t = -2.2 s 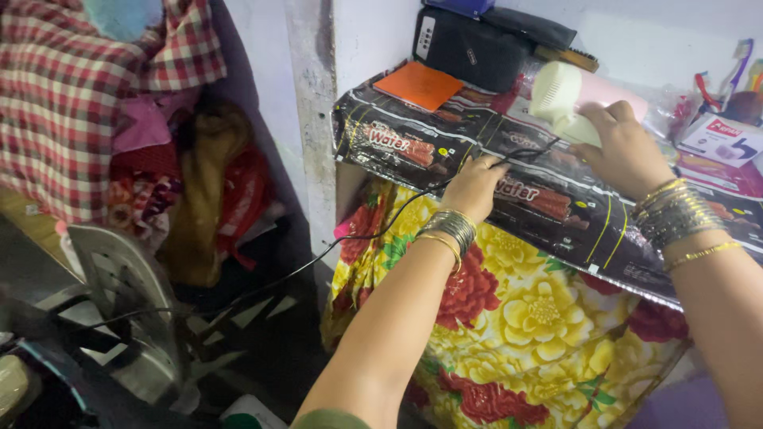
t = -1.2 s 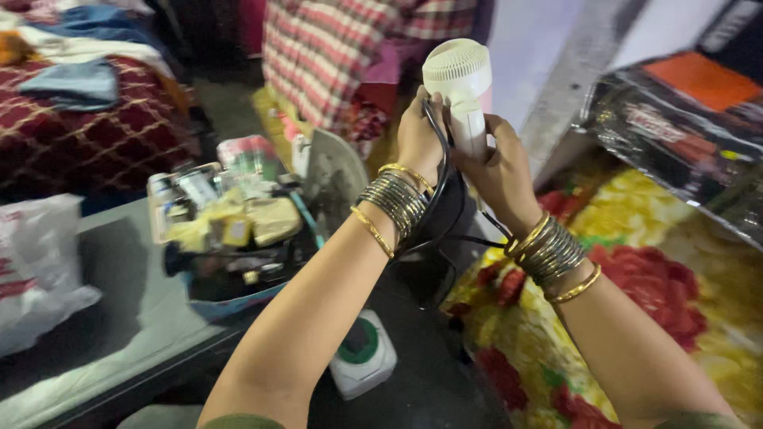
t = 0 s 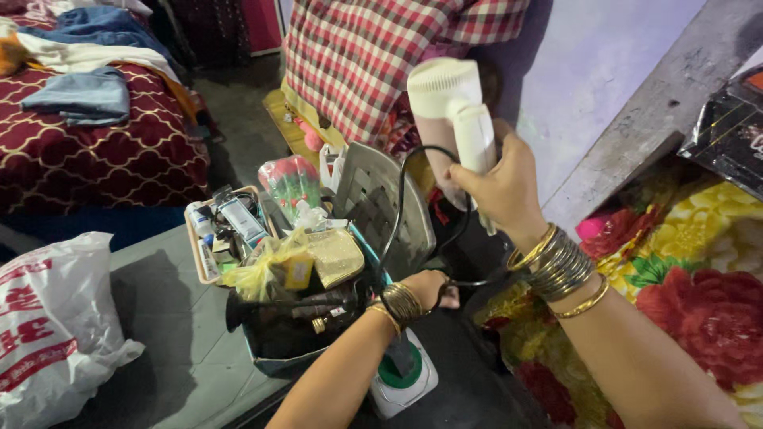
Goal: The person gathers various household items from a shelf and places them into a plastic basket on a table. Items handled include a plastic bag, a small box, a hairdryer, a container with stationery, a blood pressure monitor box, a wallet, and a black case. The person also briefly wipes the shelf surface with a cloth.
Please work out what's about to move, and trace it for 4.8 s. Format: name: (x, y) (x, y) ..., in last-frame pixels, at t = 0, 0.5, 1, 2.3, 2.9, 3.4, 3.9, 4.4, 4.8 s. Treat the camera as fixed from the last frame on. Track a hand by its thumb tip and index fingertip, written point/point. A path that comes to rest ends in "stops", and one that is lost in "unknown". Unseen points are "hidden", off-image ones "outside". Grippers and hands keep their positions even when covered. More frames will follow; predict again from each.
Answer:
pink and white hair dryer: (453, 119) (513, 48) (414, 72) (201, 163) (186, 148) (196, 247) (219, 290) (182, 289) (182, 289)
left hand: (453, 303)/(451, 298) (384, 199)/(388, 206) (401, 217)/(419, 219) outside (49, 129)/(68, 115) (152, 332)/(154, 323) (177, 290)/(169, 268) (230, 188)/(228, 157) (351, 148)/(357, 112)
right hand: (453, 169)/(472, 135) (500, 80)/(521, 47) (404, 120)/(422, 89) (216, 201)/(223, 164) (198, 188)/(202, 157) (211, 289)/(200, 262) (222, 275)/(224, 271) (264, 180)/(272, 176) (379, 145)/(383, 131)

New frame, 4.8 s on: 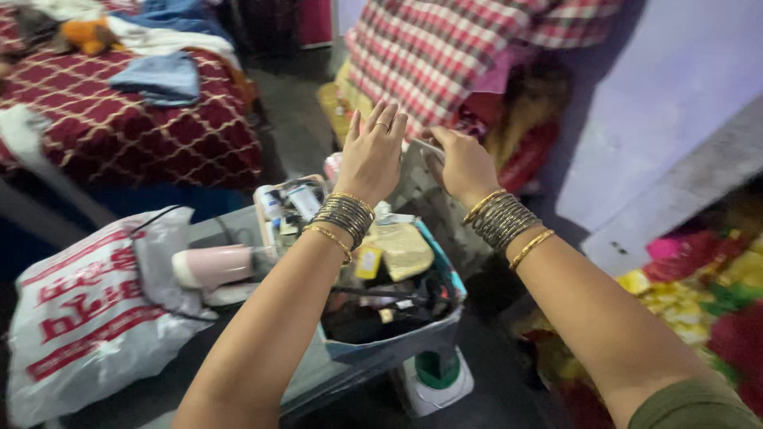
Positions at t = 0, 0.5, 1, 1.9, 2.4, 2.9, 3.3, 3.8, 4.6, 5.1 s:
left hand: (393, 150)/(401, 115) (597, 158)/(615, 126) outside outside outside outside outside outside outside outside
right hand: (422, 149)/(426, 135) (648, 159)/(652, 142) outside outside unknown

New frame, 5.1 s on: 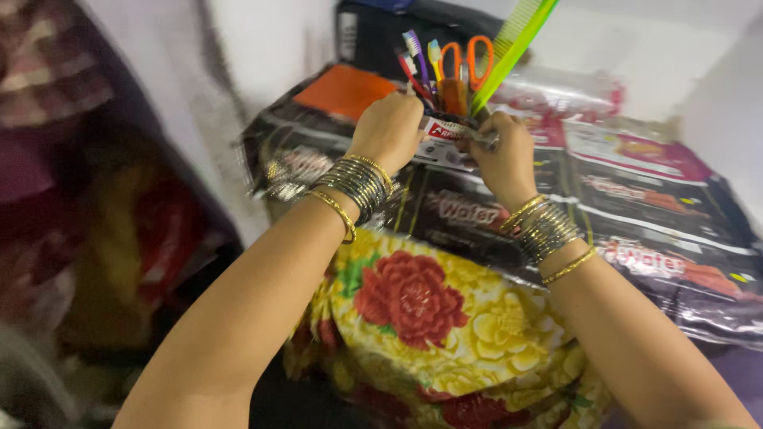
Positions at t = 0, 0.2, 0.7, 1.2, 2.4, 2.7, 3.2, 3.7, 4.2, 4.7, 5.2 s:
small box holding toothbrushes, scissors and comb: (448, 131) (380, 152) (82, 280) outside outside outside outside stops
left hand: (425, 137)/(411, 125) (357, 157)/(337, 148) (52, 300)/(18, 306) outside outside outside outside outside (234, 171)/(244, 147) (373, 84)/(385, 72) (378, 19)/outside
right hand: (466, 144)/(487, 135) (403, 158)/(421, 142) (120, 274)/(139, 250) outside outside outside outside outside (267, 175)/(263, 152) (397, 101)/(397, 79) (399, 48)/(402, 30)

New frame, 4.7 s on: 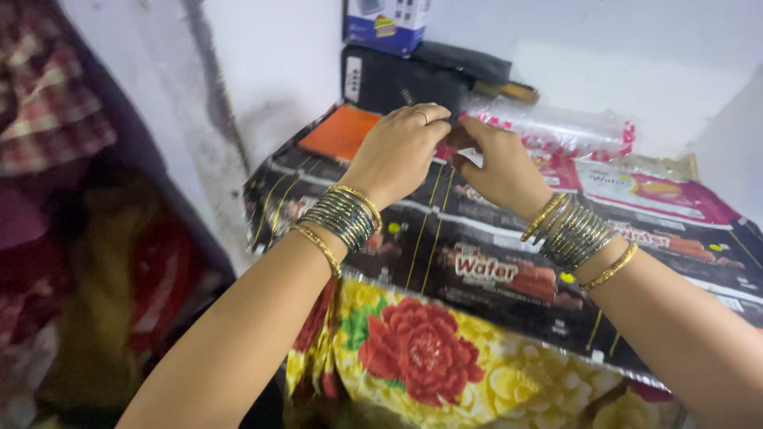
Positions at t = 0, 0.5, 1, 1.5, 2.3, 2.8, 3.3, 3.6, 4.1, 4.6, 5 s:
blood pressure monitor box: (387, 20) (387, 20) (387, 20) outside (406, 2) (419, 59) (359, 154) (160, 333) hidden hidden hidden
left hand: (431, 144)/(445, 129) (414, 65)/(404, 36) (399, 58)/(383, 25) (393, 57)/(379, 25) (376, 9)/(362, 11) (391, 88)/(352, 46) (331, 185)/(267, 115) (166, 318)/(92, 240) outside unknown
right hand: (458, 161)/(457, 136) (440, 95)/(443, 76) (419, 7)/outside outside (425, 25)/outside (443, 91)/(448, 24) (395, 175)/(377, 92) (239, 300)/(201, 142) outside unknown

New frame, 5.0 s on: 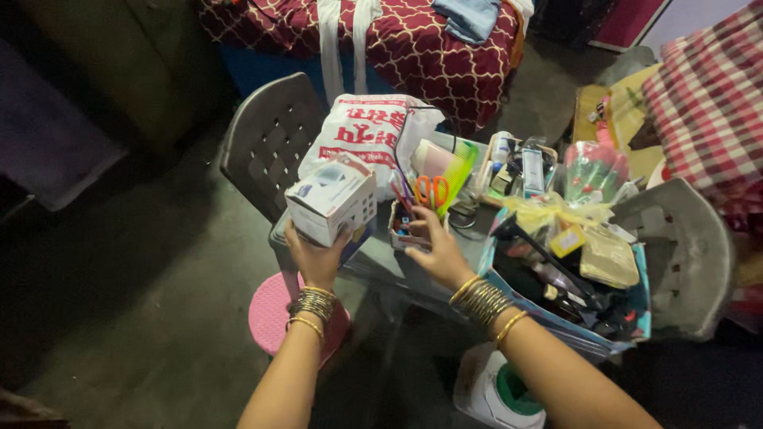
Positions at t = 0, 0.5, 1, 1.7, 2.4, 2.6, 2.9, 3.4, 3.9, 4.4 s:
blood pressure monitor box: (331, 205) (317, 199) (322, 173) (322, 173) hidden hidden hidden hidden hidden hidden
left hand: (351, 230)/(295, 211) (344, 230)/(286, 220) (356, 196)/(304, 160) (650, 208)/(714, 161) unknown
right hand: (409, 253)/(415, 211) (407, 271)/(407, 232) (425, 244)/(429, 207) (667, 270)/(721, 219) unknown

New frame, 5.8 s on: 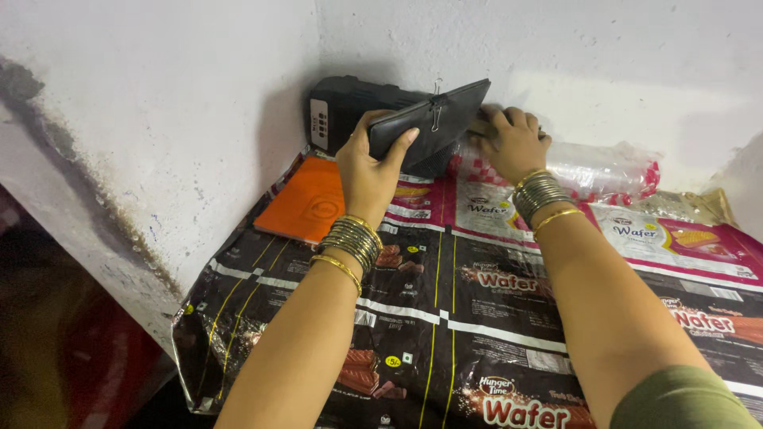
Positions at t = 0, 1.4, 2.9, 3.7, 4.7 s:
black wallet: (429, 125) (442, 144) (428, 131) (448, 126) outside
wooden shoe brush: (536, 131) (603, 252) hidden (562, 265) hidden
small brown wooden block: hidden hidden (528, 121) (555, 115) outside
sleeve of clear plastic cups: (566, 170) (566, 170) (550, 160) (528, 164) outside
left hand: (412, 129)/(394, 119) (428, 145)/(408, 136) (411, 132)/(391, 121) (431, 139)/(406, 117) unknown
right hand: (481, 145)/(489, 107) (576, 230)/(566, 210) (527, 181)/(528, 136) (528, 201)/(559, 139) unknown

